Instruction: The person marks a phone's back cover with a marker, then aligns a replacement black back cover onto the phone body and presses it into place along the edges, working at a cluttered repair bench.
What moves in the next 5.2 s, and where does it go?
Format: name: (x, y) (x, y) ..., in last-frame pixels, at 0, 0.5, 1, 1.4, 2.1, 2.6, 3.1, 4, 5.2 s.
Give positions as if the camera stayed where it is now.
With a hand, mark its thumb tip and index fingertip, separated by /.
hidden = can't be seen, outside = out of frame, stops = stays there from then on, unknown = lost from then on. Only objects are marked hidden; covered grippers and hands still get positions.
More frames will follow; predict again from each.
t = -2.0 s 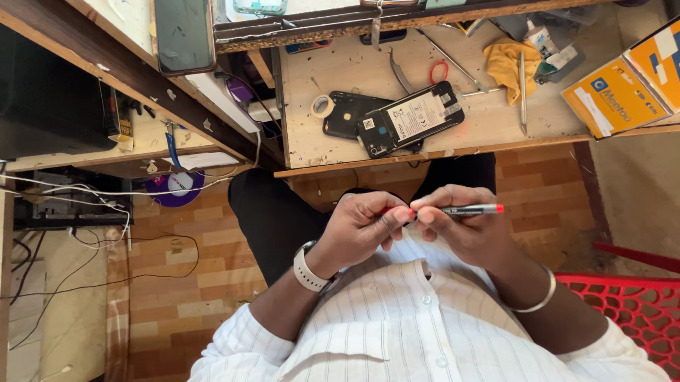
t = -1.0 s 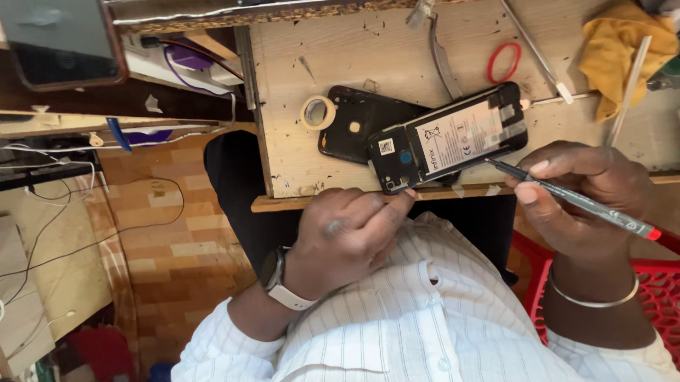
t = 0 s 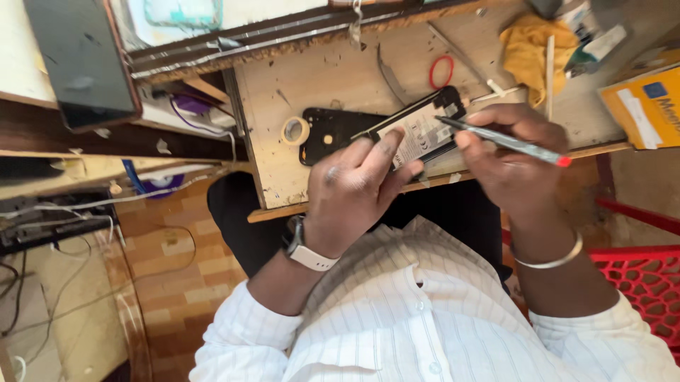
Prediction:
grey marker pen with red end: (504, 140) (481, 152) (474, 152) (476, 153) (476, 148) (482, 145) (482, 143) (490, 137) (488, 144)
left hand: (411, 162)/(398, 131) (412, 178)/(396, 156) stops
right hand: (458, 130)/(475, 120) (444, 143)/(457, 134) (438, 146)/(447, 139) (441, 147)/(450, 139) (440, 143)/(449, 134) (445, 139)/(456, 128) (445, 134)/(459, 125) (455, 128)/(465, 118) (450, 136)/(462, 130)

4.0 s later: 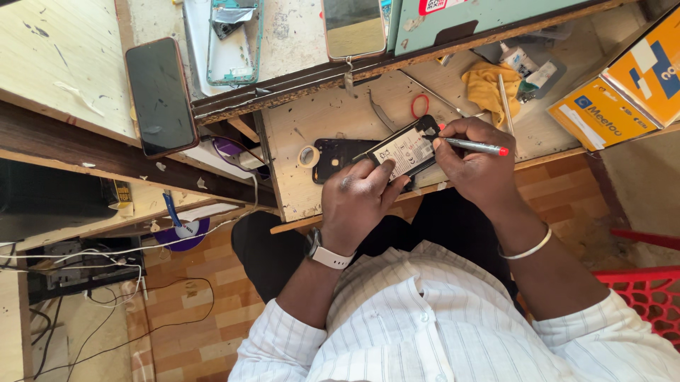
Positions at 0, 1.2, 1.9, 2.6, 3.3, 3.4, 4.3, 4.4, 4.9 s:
grey marker pen with red end: (466, 144) (465, 149) (467, 147) (470, 147) (472, 145) (473, 145) (430, 188) (426, 200) (385, 252)
red marker cap: hidden hidden hidden hidden hidden hidden (346, 186) (328, 180) (335, 193)
left hand: (407, 181)/(392, 164) (407, 180)/(393, 164) (407, 180)/(393, 165) (407, 180)/(393, 164) (408, 181)/(393, 165) (407, 181)/(393, 164) (388, 208)/(332, 132) (318, 161)/(320, 135) (320, 168)/(326, 161)
right hand: (438, 141)/(444, 132) (434, 146)/(443, 141) (437, 142)/(444, 139) (438, 142)/(444, 139) (441, 140)/(448, 136) (441, 139)/(448, 135) (401, 193)/(402, 178) (401, 202)/(398, 187) (374, 255)/(370, 240)

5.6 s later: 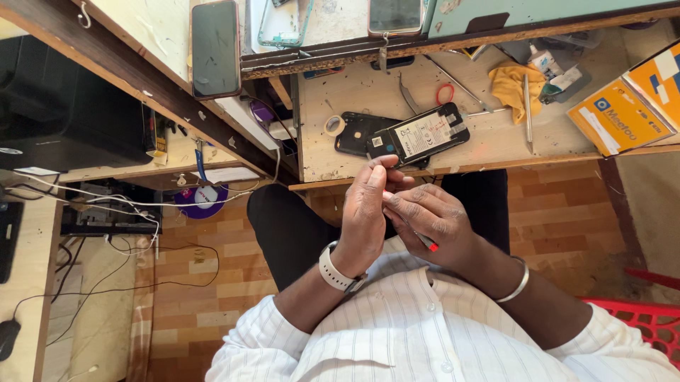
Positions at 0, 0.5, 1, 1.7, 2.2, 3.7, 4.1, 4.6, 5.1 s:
grey marker pen with red end: (412, 225) (415, 221) (430, 237) (471, 140) (446, 130) (448, 127) (449, 126) (454, 125) (445, 131)
red marker cap: (368, 173) (383, 186) (385, 208) (386, 167) (399, 169) stops
phone body with exposed battery: (420, 136) (420, 136) (420, 136) (420, 136) (412, 128) (410, 128) stops
left hand: (376, 171)/(397, 160) (379, 179)/(385, 165) (379, 202)/(387, 198) (388, 166)/(381, 163) (400, 168)/(392, 164) stops
right hand: (388, 213)/(384, 196) (391, 213)/(391, 198) (401, 229)/(400, 214) (448, 132)/(459, 123) (426, 126)/(432, 122) (427, 123)/(433, 116) (429, 121)/(435, 116) (434, 120)/(439, 114) (428, 126)/(433, 120)

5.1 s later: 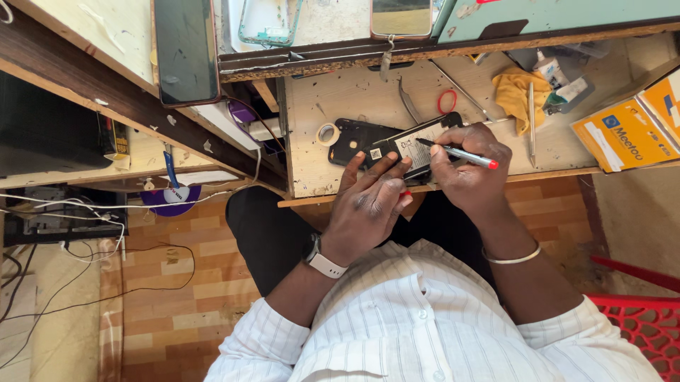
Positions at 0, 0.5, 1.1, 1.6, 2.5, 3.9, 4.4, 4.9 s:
grey marker pen with red end: (457, 153) (468, 149) (470, 146) (472, 145) (463, 215) hidden hidden hidden
red marker cap: (406, 194) (407, 193) (406, 194) (405, 194) (374, 190) hidden hidden hidden
phone body with exposed battery: (416, 145) (418, 145) (417, 146) (416, 146) (416, 155) (423, 158) (431, 156) (339, 188)
left hand: (407, 195)/(400, 187) (407, 195)/(401, 185) (407, 194)/(400, 184) (407, 194)/(398, 187) (361, 194)/(366, 181) (339, 182)/(340, 175) (331, 176)/(336, 171) (333, 187)/(332, 162)
right hand: (438, 146)/(444, 141) (446, 141)/(451, 135) (449, 139)/(454, 134) (451, 139)/(456, 134) (432, 212)/(438, 201) (446, 179)/(422, 109) (442, 156)/(435, 138) (374, 174)/(374, 161)

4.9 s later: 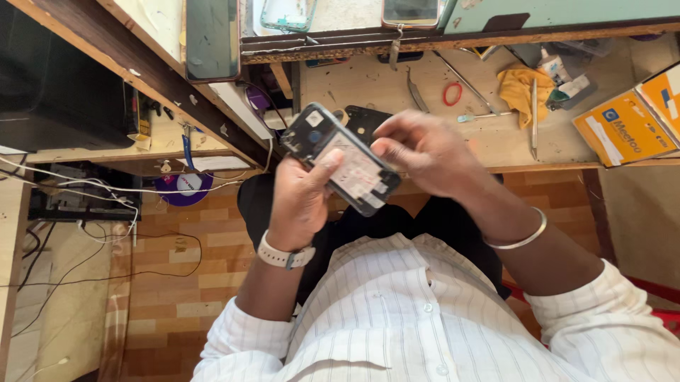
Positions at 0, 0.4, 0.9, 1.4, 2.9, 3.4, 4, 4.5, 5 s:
phone body with exposed battery: (341, 159) (317, 175) (305, 160) (346, 133) stops
small roll of tape: (340, 116) (340, 116) (344, 114) (427, 143) (414, 176) (416, 180) (416, 183) (417, 178) (419, 184)
left hand: (336, 157)/(336, 136) (311, 164)/(302, 141) (297, 148)/(284, 118) (342, 134)/(313, 103) (417, 194)/(419, 183) (420, 197)/(420, 186) (424, 198)/(426, 188) (423, 194)/(418, 183) (425, 197)/(421, 186)
right hand: (375, 150)/(377, 140) (414, 135)/(420, 123) (347, 122)/(344, 117) (439, 155)/(428, 151) (427, 186)/(429, 176) (426, 192)/(428, 181) (431, 187)/(432, 174) (443, 183)/(450, 168) (438, 186)/(439, 187)

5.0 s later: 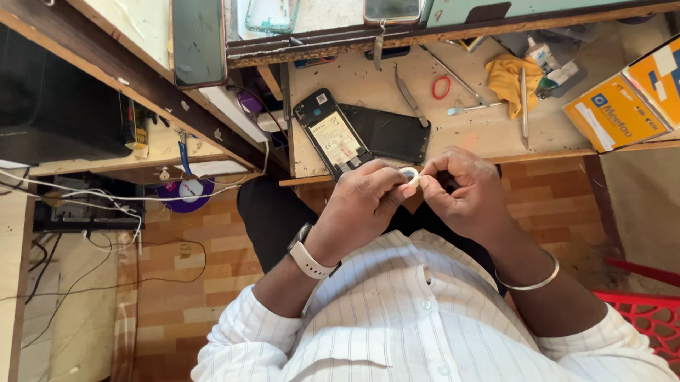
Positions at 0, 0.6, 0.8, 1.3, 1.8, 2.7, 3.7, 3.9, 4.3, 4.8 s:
phone body with exposed battery: (334, 135) (334, 135) (334, 135) (334, 135) (334, 135) (339, 137) (322, 122) stops
black phone back cover: (386, 134) (386, 134) (386, 134) (386, 134) (386, 134) (386, 134) (400, 121) (399, 122) (391, 120) (373, 124)
small roll of tape: (408, 177) (413, 178) (412, 185) (413, 186) (407, 183) hidden (311, 65) stops
curved metal tweezers: (409, 97) (409, 97) (409, 97) (409, 97) (409, 97) (404, 89) (426, 82) (430, 85) hidden hidden
left hand: (413, 189)/(409, 179) (420, 191)/(408, 184) (414, 198)/(401, 200) (415, 194)/(407, 201) (410, 190)/(398, 201) (325, 96)/(309, 87) (348, 139)/(300, 89) (353, 142)/(307, 95) (371, 142)/(308, 105) (361, 129)/(327, 88)
right hand: (428, 179)/(429, 179) (424, 184)/(426, 183) (422, 196)/(432, 188) (417, 194)/(432, 191) (417, 194)/(430, 192) (404, 130)/(406, 102) (432, 107)/(436, 84) (430, 108)/(436, 82) (427, 104)/(438, 86) (408, 114)/(420, 104)

